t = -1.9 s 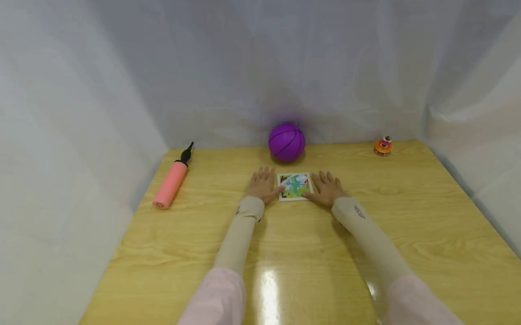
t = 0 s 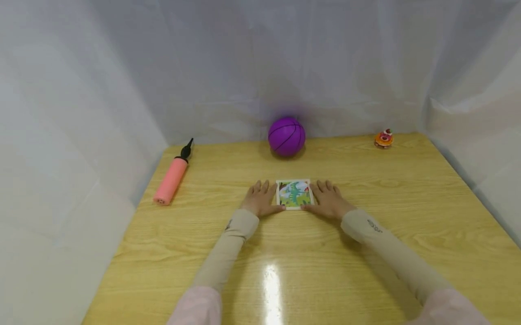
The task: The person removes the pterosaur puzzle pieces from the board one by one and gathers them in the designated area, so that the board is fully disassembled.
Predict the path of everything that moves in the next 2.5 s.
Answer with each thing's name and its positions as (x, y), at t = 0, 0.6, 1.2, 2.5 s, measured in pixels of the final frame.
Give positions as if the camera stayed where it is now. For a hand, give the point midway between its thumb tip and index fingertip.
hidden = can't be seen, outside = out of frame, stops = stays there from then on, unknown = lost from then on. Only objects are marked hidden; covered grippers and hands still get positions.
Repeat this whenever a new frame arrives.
left hand: (274, 194) (300, 206) unknown
right hand: (298, 192) (281, 180) (277, 183) (275, 181)

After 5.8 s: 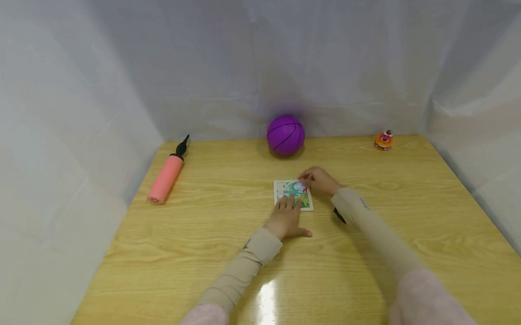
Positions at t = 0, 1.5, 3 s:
right hand: (293, 179) (281, 184) (286, 182)

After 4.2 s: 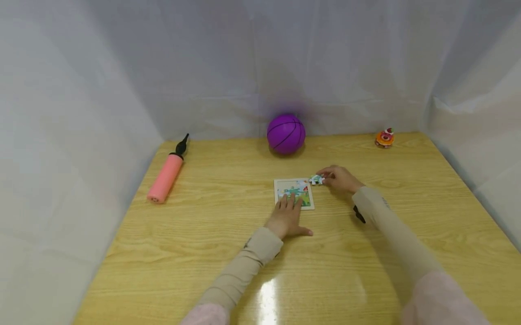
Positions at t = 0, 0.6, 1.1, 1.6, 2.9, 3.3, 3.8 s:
teal and white edge puzzle piece: (317, 180) (340, 179) (341, 178) hidden (341, 177) stops
right hand: (311, 177) (333, 176) (335, 175) (317, 174) (293, 182) (296, 182) (304, 180)

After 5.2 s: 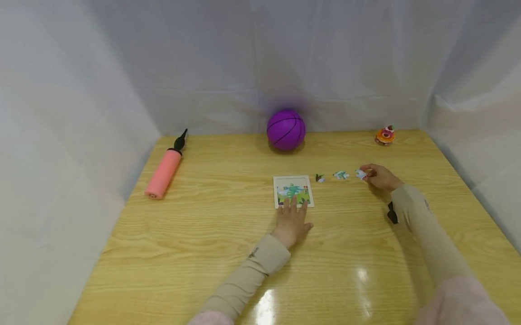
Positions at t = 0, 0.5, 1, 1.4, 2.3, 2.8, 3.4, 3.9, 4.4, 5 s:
pale blue edge puzzle piece: (282, 191) (282, 191) (282, 191) (282, 191) (285, 191) (289, 185) (322, 186) (324, 188) (324, 191) hidden
right hand: (352, 173) (303, 183) (284, 187) (284, 188) (281, 188) (288, 183) (318, 184) (319, 187) (319, 188) (298, 186)

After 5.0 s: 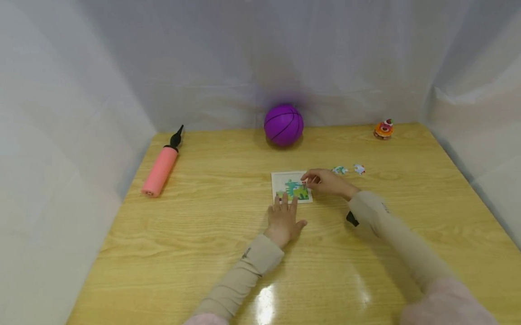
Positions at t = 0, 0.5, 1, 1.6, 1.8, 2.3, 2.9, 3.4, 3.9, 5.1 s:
teal center puzzle piece: (291, 186) (291, 186) (290, 185) (299, 183) (313, 180) (339, 181) (345, 185) stops
right hand: (297, 182) (286, 186) (284, 185) (293, 180) (306, 177) (331, 180) (336, 181) (317, 181) (298, 186) (297, 182)

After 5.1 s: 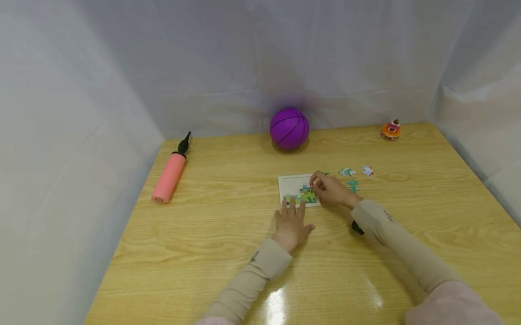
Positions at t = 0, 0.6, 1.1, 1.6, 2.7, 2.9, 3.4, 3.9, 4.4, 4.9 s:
green, blue and red edge puzzle piece: (308, 190) (307, 189) (331, 179) (368, 182) stops
right hand: (303, 185) (304, 186) (329, 177) (362, 177) (364, 177) (349, 177) (301, 186) (288, 194) stops

